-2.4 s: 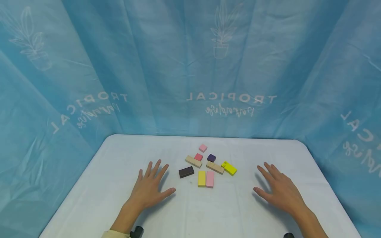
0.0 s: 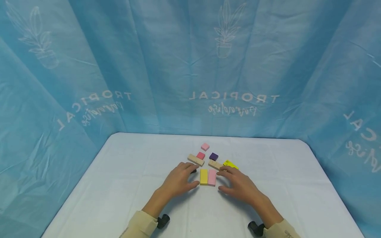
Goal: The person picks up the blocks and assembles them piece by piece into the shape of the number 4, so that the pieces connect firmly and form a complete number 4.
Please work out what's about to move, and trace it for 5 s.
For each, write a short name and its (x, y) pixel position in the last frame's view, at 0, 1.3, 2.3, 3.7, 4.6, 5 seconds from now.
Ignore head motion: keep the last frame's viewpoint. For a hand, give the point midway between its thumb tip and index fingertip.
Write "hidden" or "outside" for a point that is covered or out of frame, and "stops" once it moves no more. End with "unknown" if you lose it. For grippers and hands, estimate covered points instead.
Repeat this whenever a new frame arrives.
pale yellow rectangular block: (204, 177) (204, 177) (203, 177) (208, 193) (214, 207) (214, 208)
left hand: (195, 174) (199, 178) (199, 178) (204, 194) (210, 208) (209, 209)

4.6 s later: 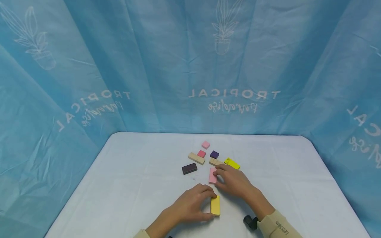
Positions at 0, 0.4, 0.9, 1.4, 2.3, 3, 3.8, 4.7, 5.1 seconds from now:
left hand: (211, 206) (210, 207) (208, 205) (210, 205) (210, 204) (208, 197) (206, 183) (202, 170) (200, 166)

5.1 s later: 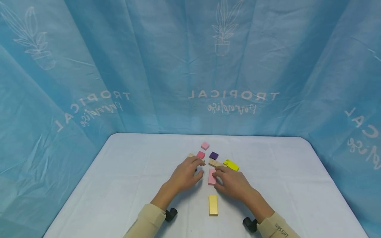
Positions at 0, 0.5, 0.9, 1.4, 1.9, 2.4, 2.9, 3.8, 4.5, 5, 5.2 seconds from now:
light pink rectangular block: (213, 177) (213, 177) (213, 177) (213, 177) (213, 177) (213, 177) (213, 177) (212, 177) (211, 181) (212, 184) (212, 185)
left hand: (199, 167) (199, 162) (197, 158) (196, 155) stops

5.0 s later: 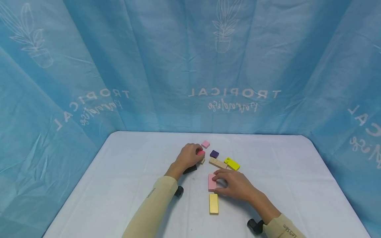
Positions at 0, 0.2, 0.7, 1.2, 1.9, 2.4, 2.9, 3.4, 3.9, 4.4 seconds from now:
right hand: (208, 185) (208, 186) (207, 188) (208, 198) stops

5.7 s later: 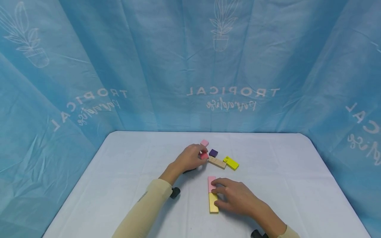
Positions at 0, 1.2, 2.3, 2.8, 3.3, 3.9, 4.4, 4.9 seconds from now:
coral pink square block: (204, 156) (209, 168) (211, 173) stops
left hand: (203, 156) (208, 168) (210, 172) (210, 172) (210, 172) (209, 175) (206, 179) (197, 173)

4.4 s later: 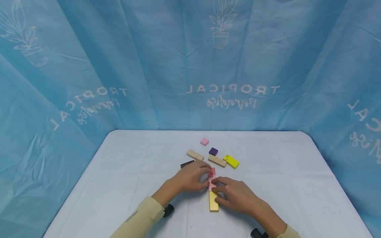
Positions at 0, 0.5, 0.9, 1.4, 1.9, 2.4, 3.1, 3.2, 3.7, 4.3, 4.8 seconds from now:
dark brown rectangular block: (187, 163) (189, 165) (191, 167) (190, 166) (190, 165) (191, 166) (196, 170) (197, 171) (199, 173) stops
left hand: (207, 177) (197, 171) (192, 166) (189, 165) (188, 165) (189, 166) (194, 170) (195, 170) (197, 172) stops

